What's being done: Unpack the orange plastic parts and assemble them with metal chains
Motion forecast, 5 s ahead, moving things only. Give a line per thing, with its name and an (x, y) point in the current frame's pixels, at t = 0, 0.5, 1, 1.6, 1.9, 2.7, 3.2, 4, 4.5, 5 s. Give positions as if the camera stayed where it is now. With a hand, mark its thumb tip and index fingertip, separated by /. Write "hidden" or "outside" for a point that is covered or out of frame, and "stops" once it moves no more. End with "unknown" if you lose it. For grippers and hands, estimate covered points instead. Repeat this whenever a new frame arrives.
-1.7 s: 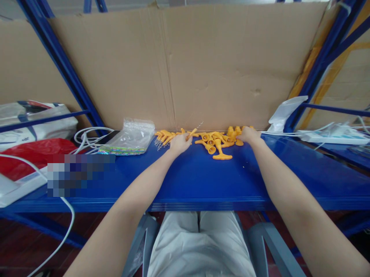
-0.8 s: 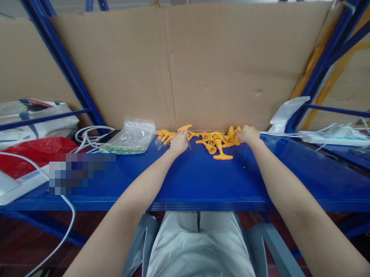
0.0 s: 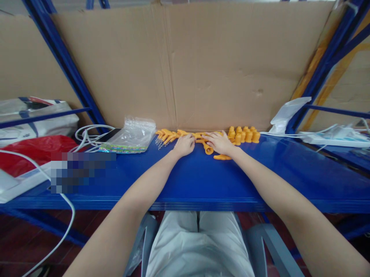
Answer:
orange T-handle with metal spiral: hidden hidden hidden (196, 132) (203, 140) (194, 136) (188, 133) stops
orange bell-shaped sleeve: hidden hidden hidden (204, 134) (209, 140) (199, 142) (201, 137) (205, 136) stops

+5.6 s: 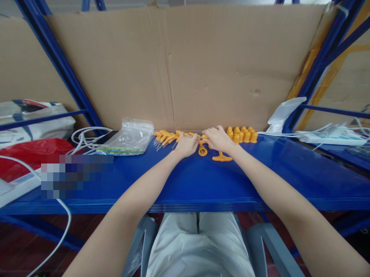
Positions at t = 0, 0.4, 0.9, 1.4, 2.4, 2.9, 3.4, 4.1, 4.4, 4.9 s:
orange bell-shaped sleeve: (206, 137) (230, 123) (245, 140) hidden hidden hidden hidden hidden (244, 140) (244, 140)
orange T-handle with metal spiral: hidden hidden hidden hidden hidden hidden (222, 139) (214, 125) (190, 125) (191, 135)
orange bell-shaped sleeve: hidden hidden hidden hidden (227, 141) (227, 140) (226, 139) (223, 129) (205, 128) (205, 137)
orange corkscrew with sleeve: (221, 155) (221, 155) (221, 155) (221, 155) (221, 155) (221, 155) (218, 154) (213, 156) stops
left hand: (197, 140)/(196, 140) (194, 138)/(193, 139) (194, 137)/(194, 140) (188, 137)/(192, 138) (188, 142)/(189, 137) (188, 140)/(189, 141) (189, 143)/(189, 142) (189, 141)/(189, 139) (193, 136)/(196, 126) (196, 138)/(197, 139)
right hand: (205, 138)/(202, 135) (225, 124)/(226, 123) (244, 138)/(244, 133) unknown

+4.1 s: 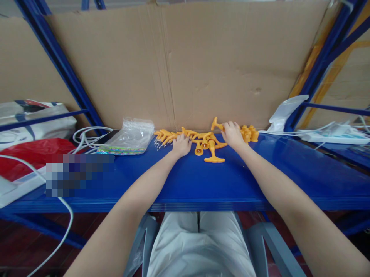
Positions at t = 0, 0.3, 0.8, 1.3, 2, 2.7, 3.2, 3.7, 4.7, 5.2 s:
orange T-handle with metal spiral: (214, 124) (190, 124) (191, 134) (192, 136) (192, 135) (193, 137) (192, 136) (191, 135) (189, 134) (187, 125)
orange bell-shaped sleeve: (223, 128) (205, 127) (205, 136) (204, 136) (205, 137) (207, 136) (219, 128) (258, 126) (253, 140) (253, 141)
left hand: (190, 141)/(190, 138) (193, 135)/(197, 125) (196, 137)/(198, 138) (197, 138)/(198, 140) (198, 140)/(198, 142) (199, 138)/(200, 139) (195, 136)/(196, 138) (192, 135)/(193, 136) (189, 136)/(192, 133) (187, 134)/(189, 130)
right hand: (223, 130)/(220, 127) (211, 131)/(205, 127) (205, 137)/(202, 133) (206, 136)/(202, 135) (206, 139)/(202, 137) (210, 134)/(204, 135) (220, 129)/(214, 127) (252, 126)/(257, 125) (254, 134)/(255, 130) (247, 119)/(246, 122)

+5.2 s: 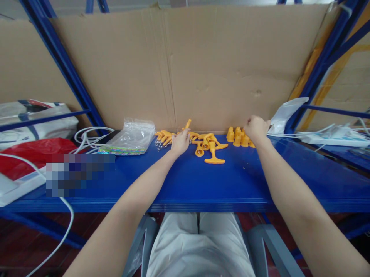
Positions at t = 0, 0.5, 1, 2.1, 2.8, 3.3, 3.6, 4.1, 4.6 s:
orange bell-shaped sleeve: (205, 145) (206, 146) (208, 142) (203, 138) stops
left hand: (187, 135)/(190, 131) (188, 142)/(188, 135) (191, 141)/(191, 134) (191, 140)/(197, 138) (197, 142)/(199, 144) (198, 143)/(199, 144) stops
right hand: (247, 121)/(246, 123) (206, 142)/(207, 143) (208, 138)/(208, 141) (209, 136)/(205, 135) (202, 143)/(200, 140) (203, 142)/(202, 140) (203, 143)/(202, 140) (204, 141)/(203, 139) (208, 139)/(203, 139)

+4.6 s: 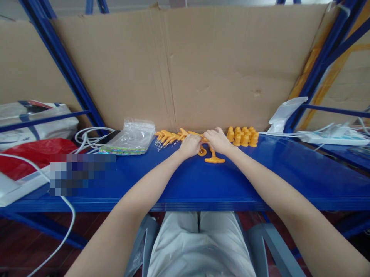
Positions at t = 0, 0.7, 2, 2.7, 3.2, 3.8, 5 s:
orange bell-shaped sleeve: (205, 139) (205, 139) (205, 139) (206, 139) (206, 139) (207, 139) (218, 133)
right hand: (208, 139)/(203, 138) (205, 141)/(203, 140) (206, 140)/(203, 139) (208, 139)/(204, 138) (205, 141)/(204, 139) (208, 139)/(205, 138) (219, 134)/(215, 132)

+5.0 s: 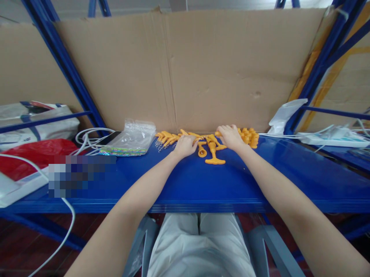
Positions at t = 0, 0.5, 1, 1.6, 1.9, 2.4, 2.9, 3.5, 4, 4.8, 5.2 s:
orange T-handle with metal spiral: (193, 139) (191, 137) (191, 137) (190, 136) (188, 134) (187, 133) (185, 133) (184, 132) hidden hidden hidden
orange bell-shaped sleeve: (219, 134) (242, 140) (262, 145) (261, 143) stops
orange corkscrew with sleeve: (202, 150) (202, 150) (202, 150) (202, 150) (202, 150) (202, 150) (202, 149) (205, 141) (203, 129) (202, 139) (203, 138)
left hand: (196, 140)/(195, 143) (195, 139)/(194, 142) (194, 140)/(195, 141) (193, 140)/(195, 141) (191, 137)/(195, 138) (186, 139)/(189, 136) (188, 138)/(187, 137) (190, 142)/(189, 144) (196, 136)/(198, 126) (200, 140)/(200, 142) (201, 140)/(201, 143)

